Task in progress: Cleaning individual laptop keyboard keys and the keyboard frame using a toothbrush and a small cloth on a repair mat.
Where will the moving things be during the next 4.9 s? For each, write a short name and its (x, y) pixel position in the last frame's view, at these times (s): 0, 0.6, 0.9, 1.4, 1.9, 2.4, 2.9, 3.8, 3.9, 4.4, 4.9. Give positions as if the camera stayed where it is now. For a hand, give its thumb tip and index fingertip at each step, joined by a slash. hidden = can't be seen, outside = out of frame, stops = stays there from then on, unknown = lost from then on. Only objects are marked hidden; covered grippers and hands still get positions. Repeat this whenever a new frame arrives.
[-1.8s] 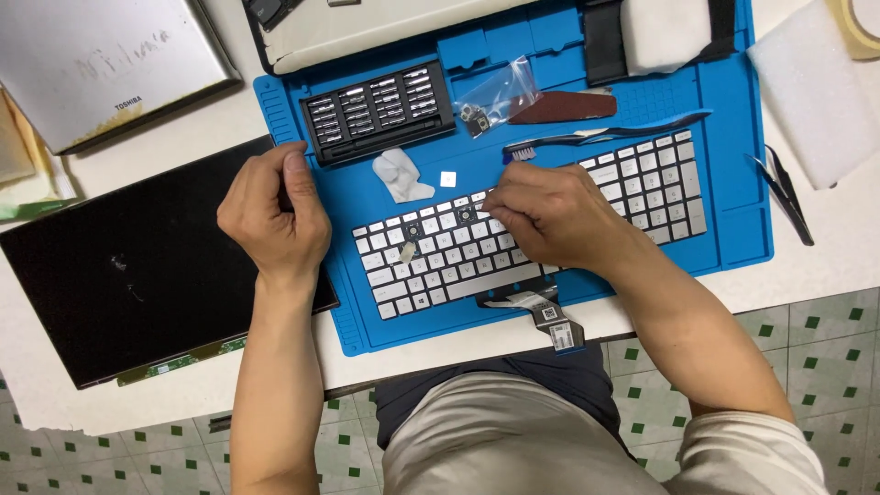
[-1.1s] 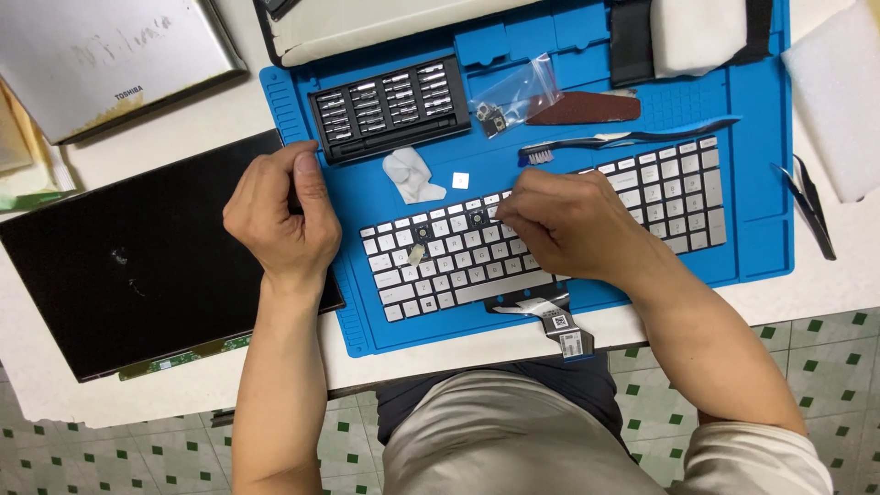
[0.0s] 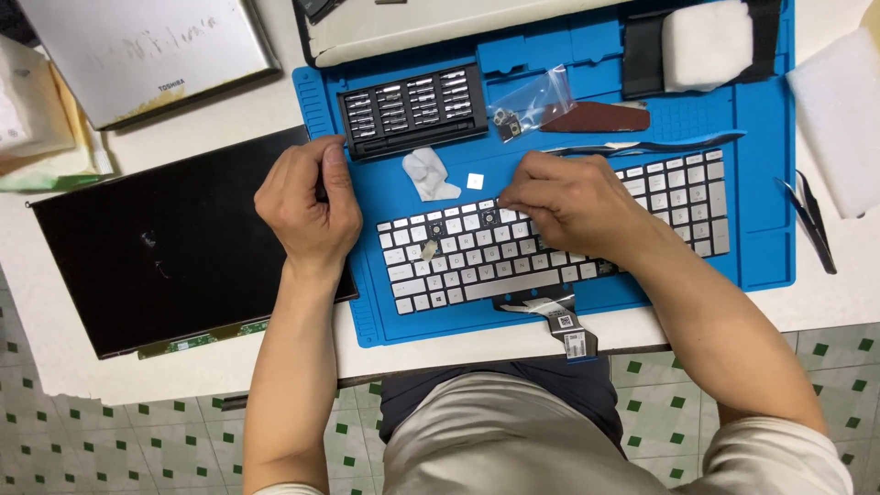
left hand: (333, 145)/(351, 138) (345, 150)/(361, 139) (350, 151)/(367, 138) (348, 155)/(365, 149) stops
right hand: (507, 191)/(506, 205) (510, 193)/(510, 209) (511, 185)/(507, 207) (523, 185)/(502, 208) (529, 186)/(506, 211) (529, 187)/(506, 210) (524, 190)/(501, 213) (506, 198)/(498, 215) stops

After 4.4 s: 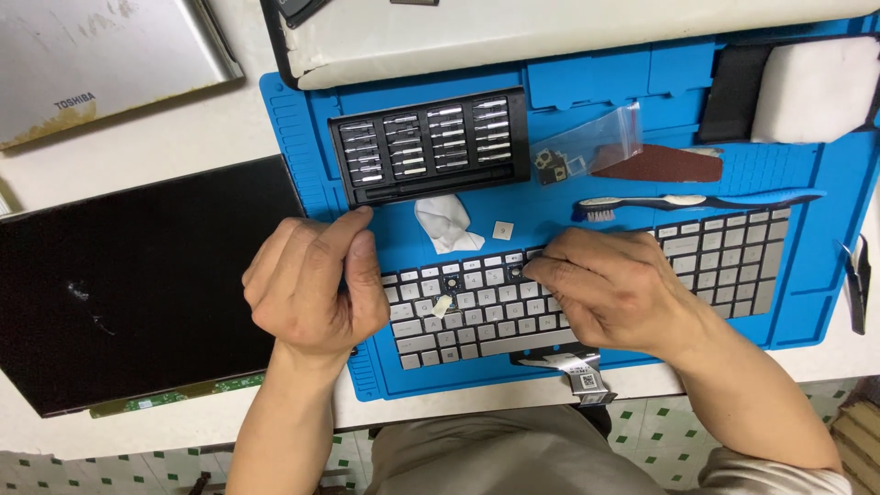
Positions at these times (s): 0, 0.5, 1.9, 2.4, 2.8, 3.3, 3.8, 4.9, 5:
blue and white toothbrush: (697, 202) (697, 202) (697, 202) (697, 202) (697, 202) (697, 202) (697, 202) (714, 219) (703, 251)
small metal scalpel blade: hidden hidden hidden hidden hidden hidden (597, 207) (547, 208) (547, 208)
left hand: (360, 234)/(378, 219) (358, 234)/(377, 219) (357, 236)/(375, 221) (359, 236)/(375, 219) (358, 234)/(374, 218) (356, 233)/(375, 217) (356, 240)/(363, 225) (353, 262)/(364, 239) (353, 261)/(365, 238)
right hand: (541, 270)/(529, 278) (544, 265)/(532, 275) (551, 267)/(541, 278) (551, 270)/(540, 280) (556, 275)/(542, 281) (558, 270)/(541, 279) (655, 207)/(620, 213) (689, 219)/(696, 214) (668, 248)/(684, 248)

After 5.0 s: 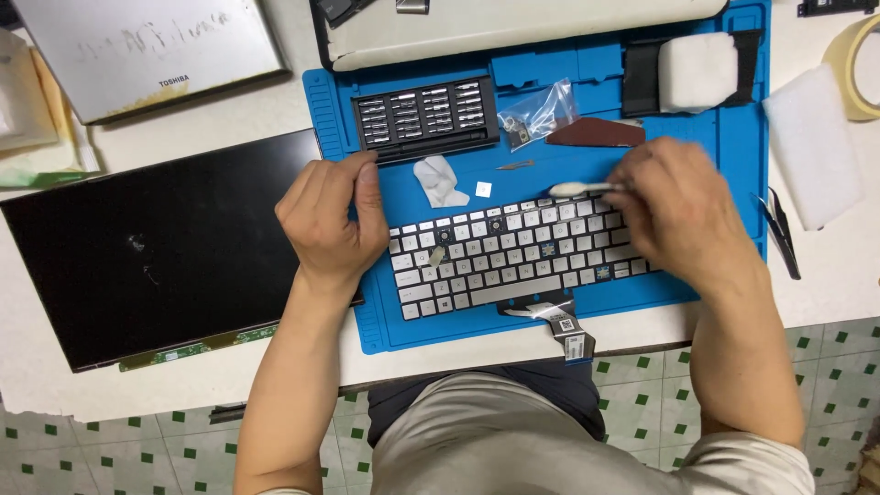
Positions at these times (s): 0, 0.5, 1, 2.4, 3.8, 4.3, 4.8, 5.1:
blue and white toothbrush: (638, 187) (591, 205) (587, 212) (604, 207) (593, 211) stops
right hand: (611, 189)/(621, 183) (556, 210)/(569, 230) (552, 214)/(557, 238) (591, 211)/(578, 221) (576, 211)/(565, 224) (574, 206)/(563, 221) (580, 207)/(560, 219) (577, 210)/(561, 227)

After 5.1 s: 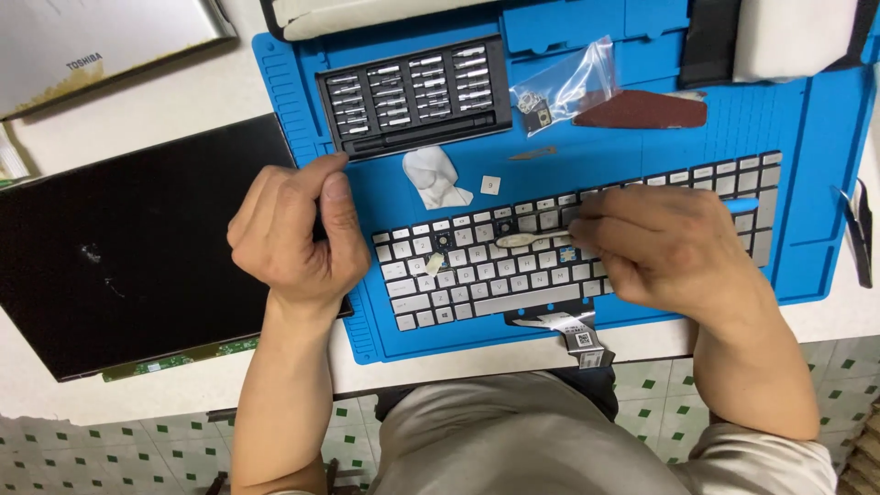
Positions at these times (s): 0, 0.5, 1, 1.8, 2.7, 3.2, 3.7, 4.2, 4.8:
blue and white toothbrush: (627, 223) (625, 221) (629, 215) (649, 230) (648, 223) (619, 235) (639, 234) (680, 147) (680, 147)
small crumpled white cloth: (435, 177) (435, 177) (435, 177) (435, 177) (435, 177) (435, 177) (437, 179) (455, 201) (535, 231)
left hand: (332, 176)/(343, 163) (332, 179)/(341, 164) (327, 183)/(337, 167) (325, 197)/(341, 180) (330, 192)/(344, 178) (330, 187)/(352, 174) (407, 205)/(408, 171) (443, 225)/(449, 231) (365, 206)/(376, 194)
right hand: (605, 222)/(584, 240) (603, 222)/(580, 239) (600, 216)/(587, 231) (620, 230)/(614, 246) (616, 224)/(607, 230) (568, 237)/(574, 254) (587, 237)/(591, 258) (538, 251)/(529, 220) (541, 241)/(519, 241)

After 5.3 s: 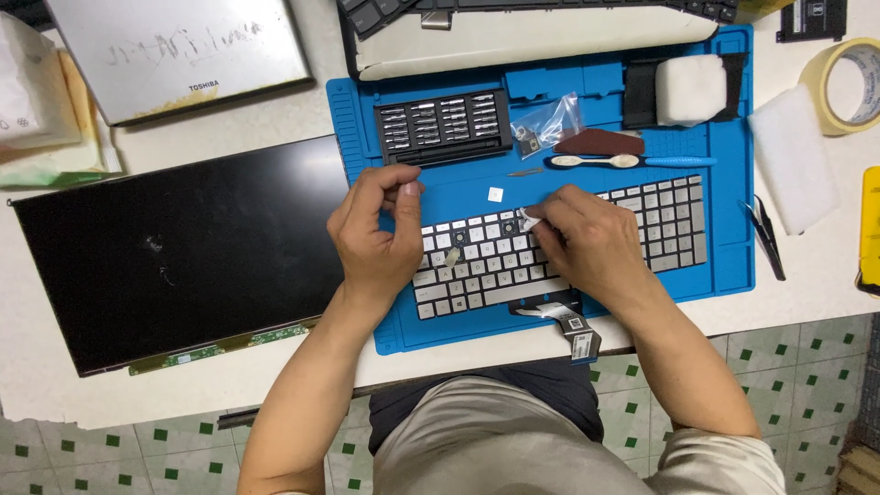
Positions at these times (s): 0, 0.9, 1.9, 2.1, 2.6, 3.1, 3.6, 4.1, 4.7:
small crumpled white cloth: (528, 220) (528, 208) (526, 210) (525, 212) (531, 209) (626, 221) (552, 212) (541, 215) (538, 227)
left hand: (406, 179)/(417, 175) (401, 176)/(415, 172) (399, 174)/(414, 170) (397, 174)/(413, 170) (399, 173)/(412, 169) (396, 174)/(412, 170) (396, 171)/(409, 167) (392, 171)/(406, 165) (386, 166)/(402, 160)
right hand: (538, 221)/(533, 217) (536, 217)/(534, 210) (531, 223)/(534, 216) (532, 221)/(534, 218) (533, 222)/(536, 215) (615, 219)/(617, 219) (559, 217)/(551, 212) (554, 225)/(546, 223) (555, 236)/(542, 233)

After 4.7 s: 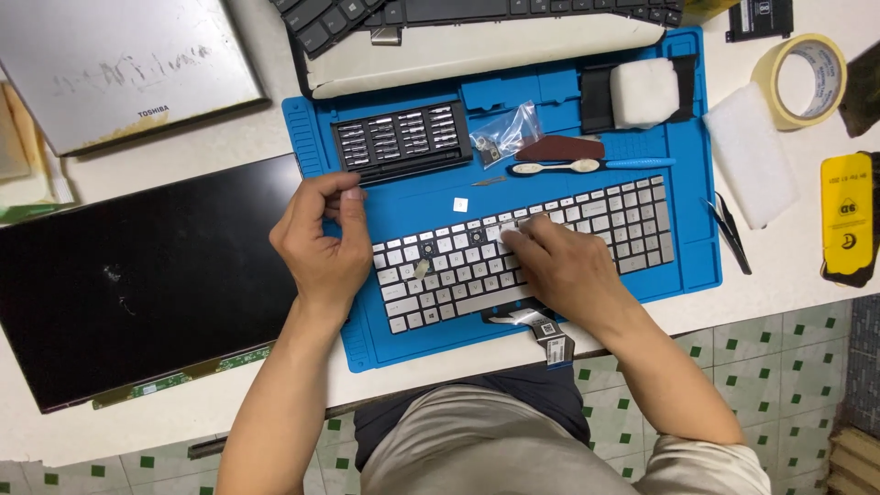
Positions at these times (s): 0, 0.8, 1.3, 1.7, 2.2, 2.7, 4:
small crumpled white cloth: (506, 237) (558, 216) (494, 239) (491, 232) (489, 233) (491, 237) (543, 225)
right hand: (523, 245)/(509, 242) (562, 227)/(550, 218) (509, 251)/(494, 246) (507, 244)/(494, 239) (506, 246)/(492, 245) (509, 246)/(495, 251) (550, 231)/(543, 235)

